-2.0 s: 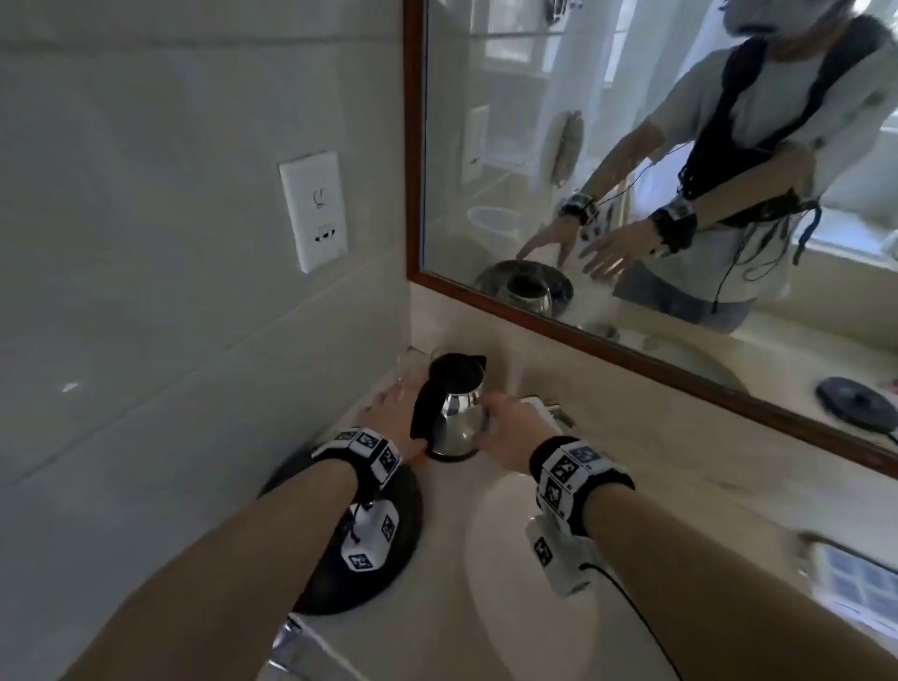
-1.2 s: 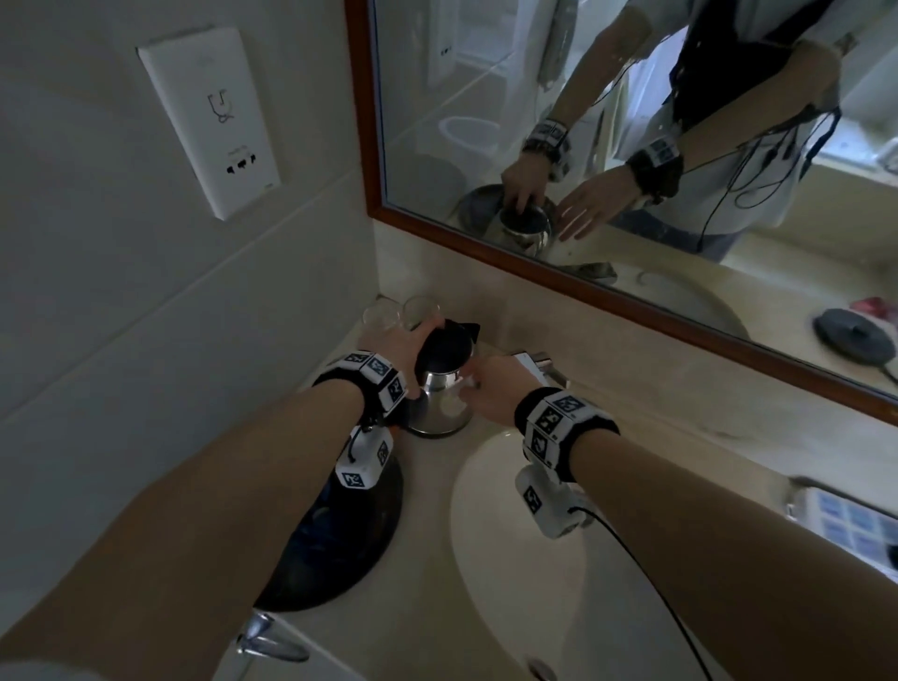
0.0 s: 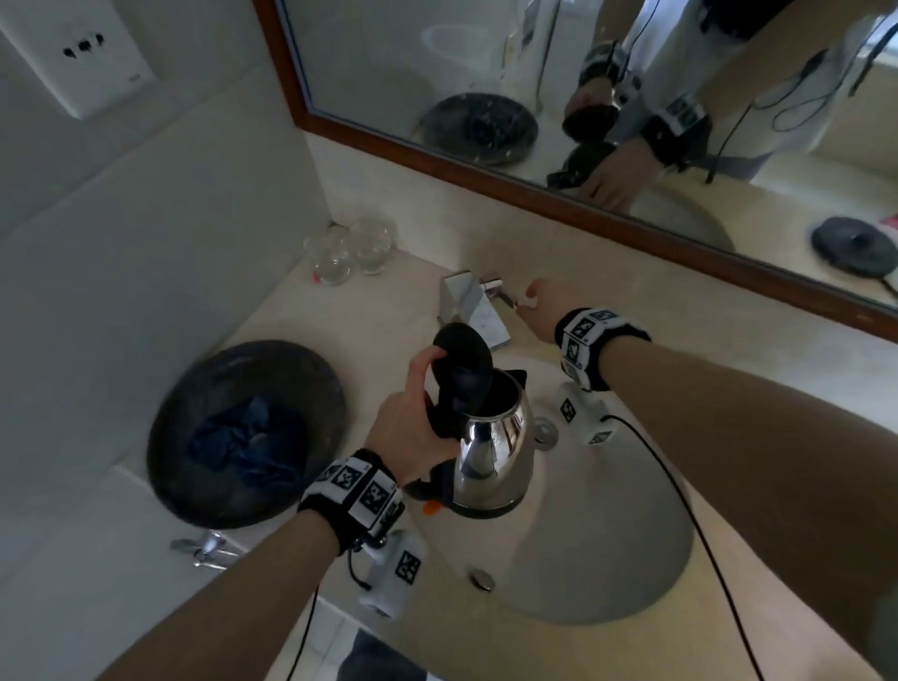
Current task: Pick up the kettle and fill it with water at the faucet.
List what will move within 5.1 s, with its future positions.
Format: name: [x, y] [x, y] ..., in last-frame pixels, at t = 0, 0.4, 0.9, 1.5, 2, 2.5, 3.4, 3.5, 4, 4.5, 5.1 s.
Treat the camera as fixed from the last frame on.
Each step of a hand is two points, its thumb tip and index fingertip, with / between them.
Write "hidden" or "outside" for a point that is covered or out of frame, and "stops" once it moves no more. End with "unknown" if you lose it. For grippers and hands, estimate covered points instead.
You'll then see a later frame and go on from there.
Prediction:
steel electric kettle with black lid and handle: [481, 444] [498, 399] [497, 382] stops
left hand: [464, 437]/[444, 350] [473, 406]/[455, 329] [471, 391]/[447, 317] [468, 387]/[446, 315] [465, 389]/[443, 316] [467, 388]/[443, 316] stops

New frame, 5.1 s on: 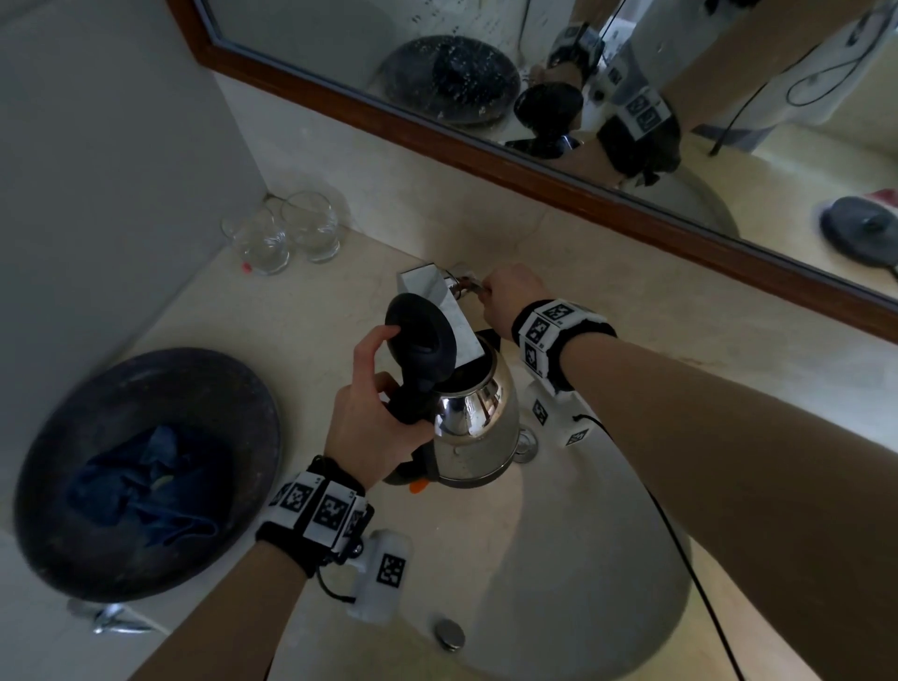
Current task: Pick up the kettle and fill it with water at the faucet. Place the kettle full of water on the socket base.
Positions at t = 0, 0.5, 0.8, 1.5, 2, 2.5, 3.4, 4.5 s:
steel electric kettle with black lid and handle: [464, 414] [466, 412] [464, 413] [461, 414] [460, 415] [462, 413] [459, 416] [529, 484]
left hand: [434, 418]/[398, 330] [433, 417]/[398, 330] [433, 418]/[396, 333] [431, 417]/[390, 334] [433, 419]/[391, 336] [434, 418]/[392, 337] [435, 420]/[393, 340] [471, 484]/[501, 376]
right hand: [487, 291]/[490, 298] [487, 292]/[491, 299] [486, 293]/[492, 301] [487, 293]/[491, 299] [487, 292]/[491, 298] [488, 293]/[492, 299] [486, 292]/[489, 298] [595, 413]/[574, 399]

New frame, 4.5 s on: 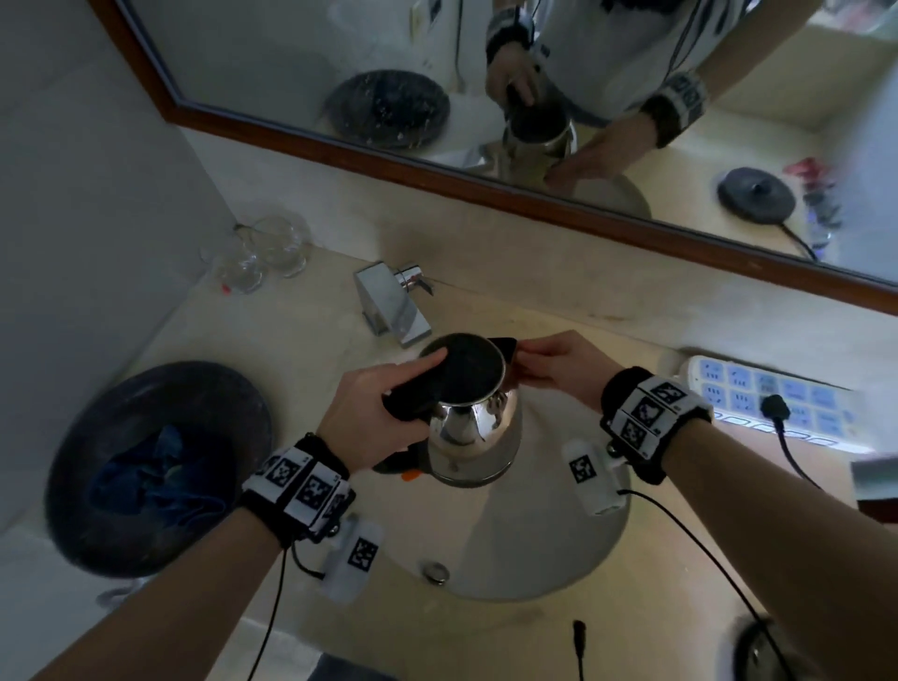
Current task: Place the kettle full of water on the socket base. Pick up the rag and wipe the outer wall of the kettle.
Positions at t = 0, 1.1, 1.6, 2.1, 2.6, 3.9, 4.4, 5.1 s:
steel electric kettle with black lid and handle: [466, 414] [719, 411] outside outside outside outside stops
dark blue rag: [163, 475] hidden hidden hidden hidden hidden hidden [126, 492]
left hand: [423, 422]/[434, 334] [699, 423]/[694, 367] outside outside outside outside [142, 441]/[132, 353] [101, 504]/[104, 458]
right hand: [523, 361]/[508, 355] outside outside outside outside outside [103, 435]/[161, 370] [166, 491]/[150, 451]

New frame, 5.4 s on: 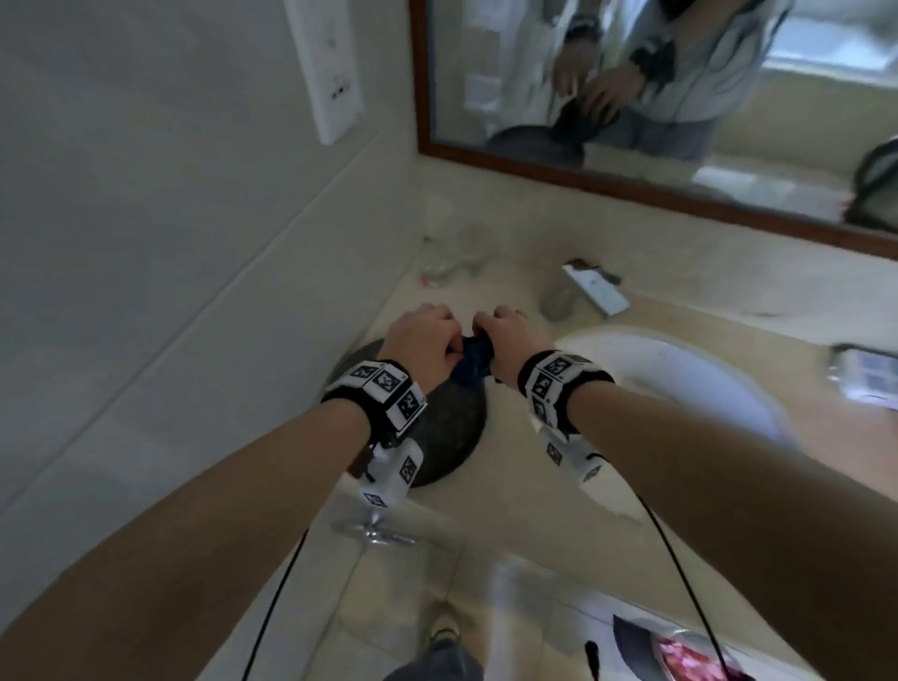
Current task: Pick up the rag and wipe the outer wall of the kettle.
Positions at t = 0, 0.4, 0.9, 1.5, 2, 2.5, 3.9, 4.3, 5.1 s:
dark blue rag: [471, 358] outside outside outside outside outside outside outside outside
left hand: [456, 356]/[451, 352] outside outside outside outside outside outside outside outside
right hand: [491, 359]/[479, 335] outside outside outside outside outside outside outside outside

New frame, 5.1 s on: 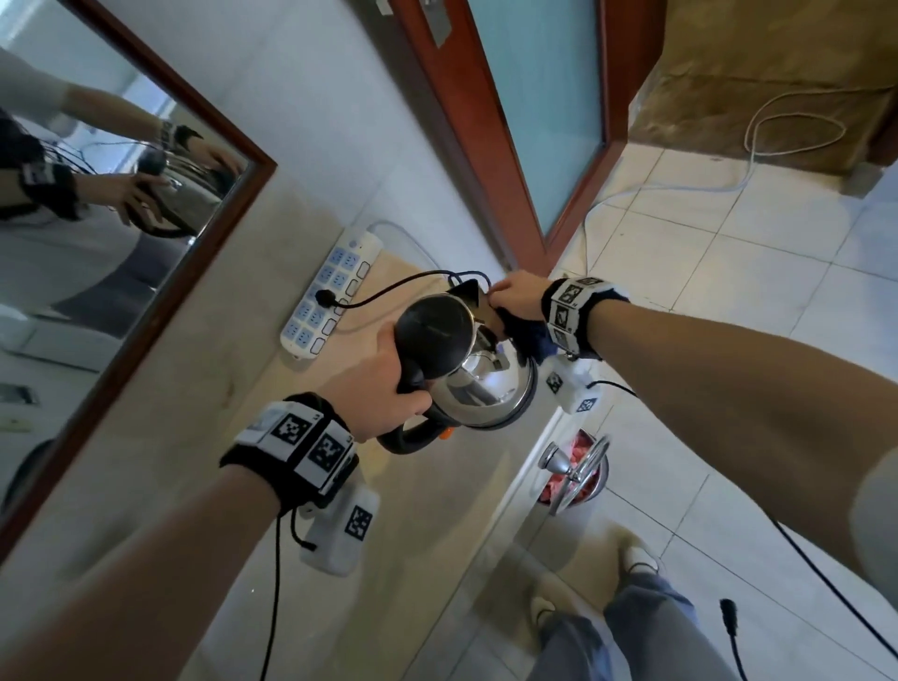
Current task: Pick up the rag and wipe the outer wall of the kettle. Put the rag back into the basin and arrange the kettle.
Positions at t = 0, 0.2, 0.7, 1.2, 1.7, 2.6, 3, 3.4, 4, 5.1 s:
steel electric kettle with black lid and handle: [460, 362] [457, 363] [454, 366] [457, 357] [432, 381] stops
dark blue rag: [523, 333] [472, 292] [523, 374] [443, 437] [473, 464] outside outside outside outside hidden
left hand: [422, 396]/[408, 338] [420, 395]/[408, 338] [422, 397]/[408, 331] [423, 394]/[400, 334] [395, 386]/[372, 311] outside outside outside outside [427, 479]/[397, 421]
right hand: [486, 302]/[484, 312] [455, 269]/[454, 285] [528, 358]/[533, 346] [451, 419]/[484, 399] [474, 428]/[472, 405] outside outside outside outside [464, 495]/[435, 449]

